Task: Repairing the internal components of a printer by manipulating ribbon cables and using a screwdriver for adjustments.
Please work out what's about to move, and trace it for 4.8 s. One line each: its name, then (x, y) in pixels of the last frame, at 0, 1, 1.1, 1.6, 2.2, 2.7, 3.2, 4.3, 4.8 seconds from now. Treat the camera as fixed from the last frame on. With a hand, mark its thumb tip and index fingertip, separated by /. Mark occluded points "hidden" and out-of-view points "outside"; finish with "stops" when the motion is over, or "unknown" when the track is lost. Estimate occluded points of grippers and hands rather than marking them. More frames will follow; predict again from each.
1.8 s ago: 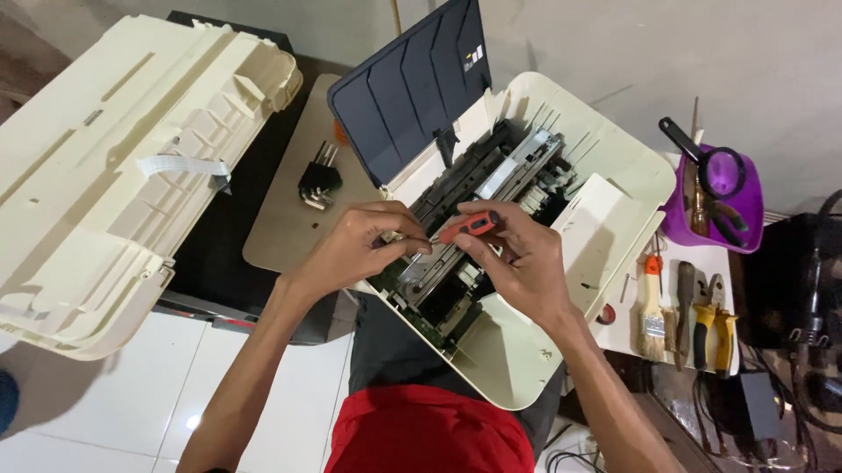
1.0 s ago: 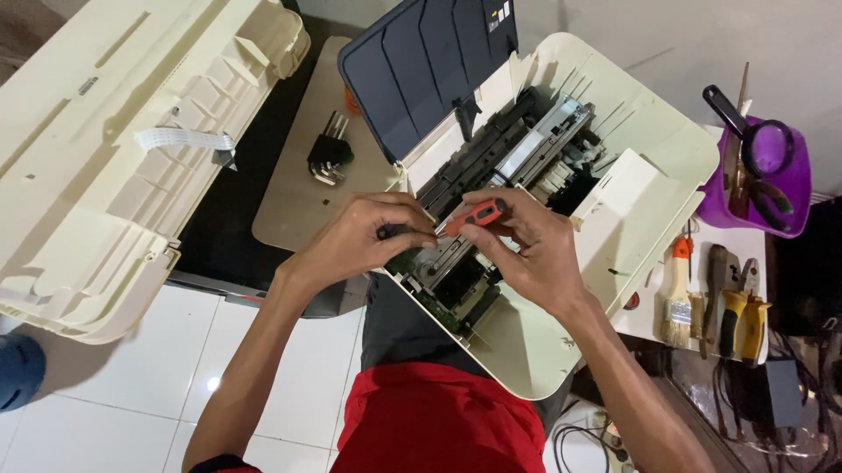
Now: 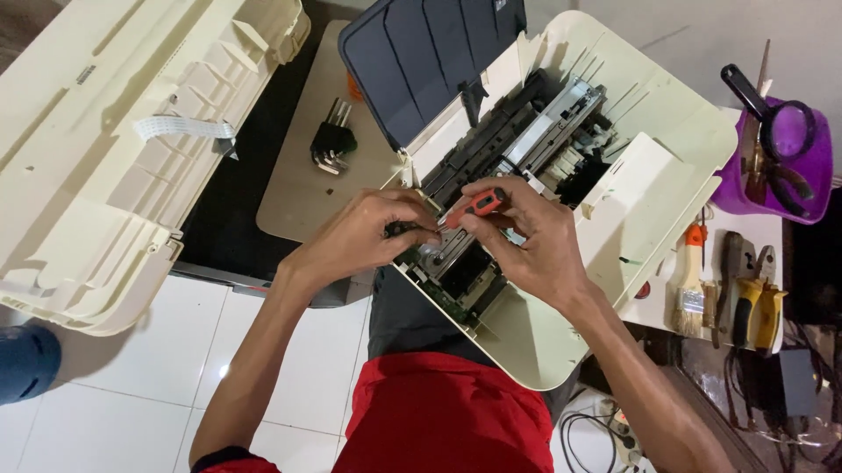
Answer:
red-handled screwdriver: (474, 206) (453, 225) (451, 225) (449, 227) (438, 239) (424, 246) stops
left hand: (431, 238)/(446, 235) (408, 250)/(413, 252) (409, 251)/(410, 254) (407, 250)/(397, 255) (409, 254)/(398, 258) (412, 252)/(398, 252) (411, 254)/(404, 251) (409, 251)/(399, 248) (408, 246)/(414, 238)
right hand: (464, 218)/(461, 186) (438, 238)/(435, 211) (438, 239)/(434, 212) (437, 240)/(432, 214) (436, 253)/(425, 228) (421, 260)/(408, 234) (424, 251)/(420, 231) (428, 256)/(417, 237) (430, 258)/(417, 235)

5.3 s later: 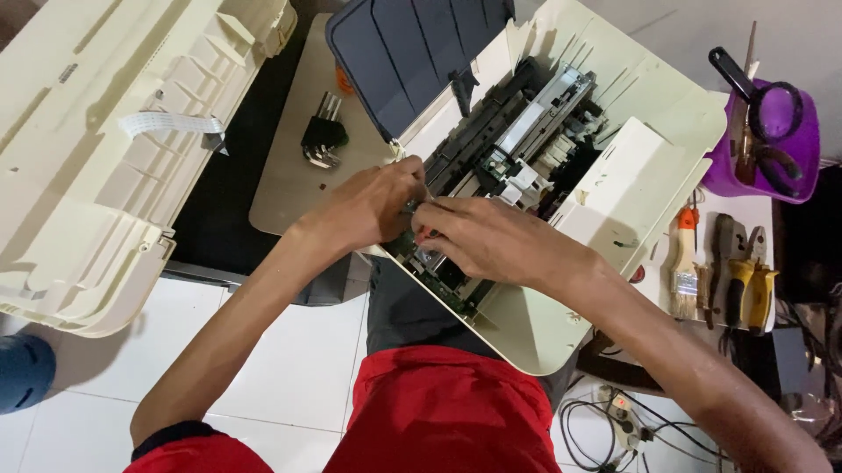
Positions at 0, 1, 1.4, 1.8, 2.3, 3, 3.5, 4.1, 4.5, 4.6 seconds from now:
left hand: (403, 216)/(414, 212) (419, 206)/(419, 208) (416, 204)/(419, 210) (414, 203)/(418, 210) (406, 236)/(394, 244) (411, 246)/(403, 241) (412, 246)/(411, 245) (414, 240)/(409, 240) (411, 245)/(409, 248) (409, 244)/(407, 247)
right hand: (425, 245)/(409, 225) (422, 241)/(412, 229) (419, 241)/(416, 229) (416, 241)/(423, 226) (411, 242)/(420, 228) (429, 233)/(433, 229) (425, 233)/(431, 229) (429, 241)/(425, 234) (420, 240)/(427, 231) (421, 237)/(433, 231)

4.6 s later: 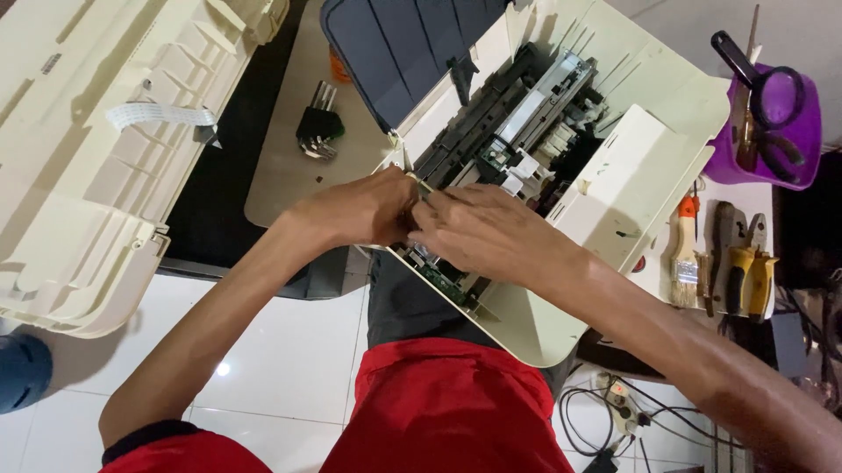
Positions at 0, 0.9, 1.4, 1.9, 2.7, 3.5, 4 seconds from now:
left hand: (410, 236)/(408, 239) (409, 228)/(407, 230) (410, 228)/(402, 225) (406, 230)/(395, 233) (410, 238)/(415, 224) (405, 226)/(398, 240) (424, 212)/(425, 218)
right hand: (424, 229)/(436, 222) (415, 233)/(436, 225) (421, 232)/(425, 223) (427, 224)/(437, 229) (433, 242)/(429, 223) (601, 186)/(599, 158) (600, 191)/(598, 177)

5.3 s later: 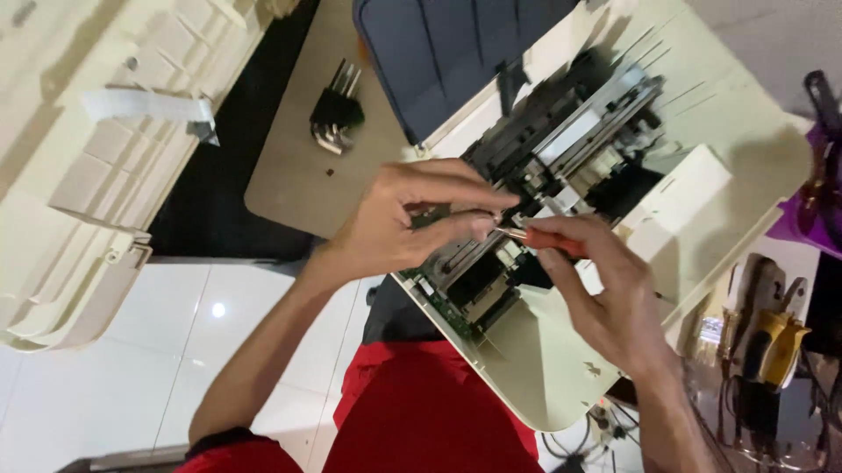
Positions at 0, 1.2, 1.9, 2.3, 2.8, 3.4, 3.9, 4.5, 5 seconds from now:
red-handled screwdriver: (547, 242) (540, 245) (454, 263) (450, 264) (453, 259) stops
left hand: (491, 226)/(513, 200) (478, 242)/(487, 227) (404, 257)/(415, 277) (419, 259)/(400, 278) (424, 262)/(422, 277) (429, 265)/(441, 280) (434, 264)/(431, 273) (426, 259)/(415, 254) (422, 262)/(419, 272)
right hand: (542, 255)/(535, 223) (542, 263)/(525, 233) (466, 272)/(458, 261) (468, 272)/(452, 257) (468, 267)/(458, 265) (468, 265)/(449, 263) (465, 269)/(448, 269) (452, 279)/(432, 237) (445, 274)/(437, 235)

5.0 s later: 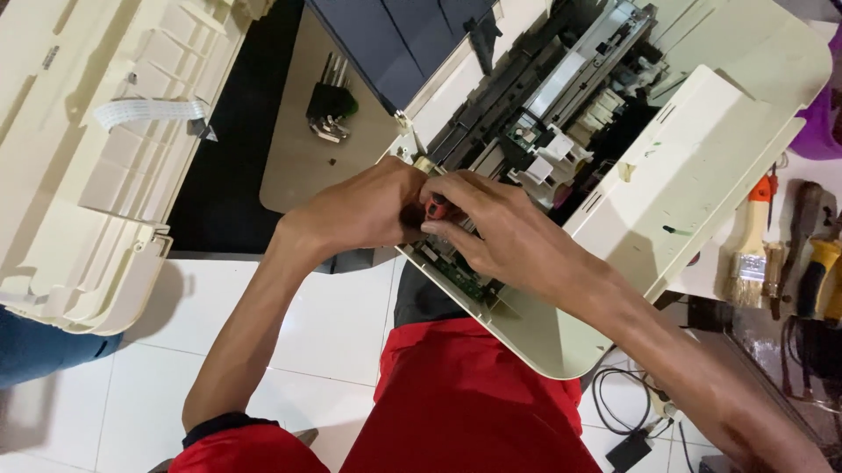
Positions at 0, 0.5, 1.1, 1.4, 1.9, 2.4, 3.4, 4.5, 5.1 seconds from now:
red-handled screwdriver: (438, 208) (431, 206) (432, 206) (435, 213) (428, 222) (422, 217) hidden (422, 211) (419, 209)
left hand: (416, 224)/(414, 233) (415, 218)/(421, 230) (417, 207)/(420, 216) (423, 188)/(422, 194) (434, 181)/(426, 189) (418, 205)/(429, 193) (416, 232)/(423, 217) (420, 235)/(429, 237) (419, 232)/(427, 227)
right hand: (431, 227)/(417, 189) (426, 227)/(416, 189) (430, 228)/(417, 197) (432, 233)/(421, 207) (435, 234)/(423, 216) (412, 221)/(428, 213) (398, 227)/(413, 197) (404, 237)/(424, 209) (406, 219)/(427, 209)

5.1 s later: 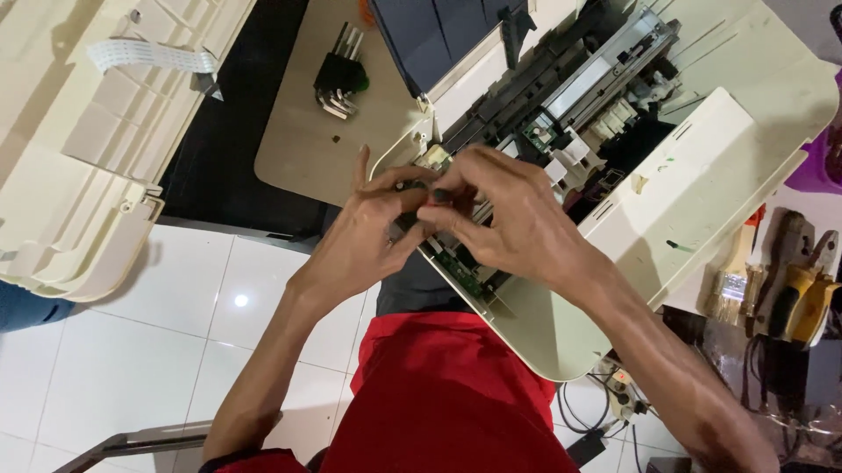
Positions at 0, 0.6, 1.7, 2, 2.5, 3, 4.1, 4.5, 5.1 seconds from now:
left hand: (434, 224)/(441, 219) (429, 218)/(418, 237) (441, 224)/(443, 222) (426, 225)/(429, 232) (438, 225)/(445, 225) (457, 220)/(436, 226) (445, 220)/(439, 207) (437, 223)/(444, 222) (444, 219)/(440, 216)
right hand: (427, 209)/(449, 201) (420, 224)/(434, 200) (433, 219)/(429, 192) (423, 229)/(415, 157) (432, 224)/(452, 207) (428, 222)/(446, 201) (440, 228)/(430, 203) (435, 229)/(413, 181) (442, 222)/(421, 183)

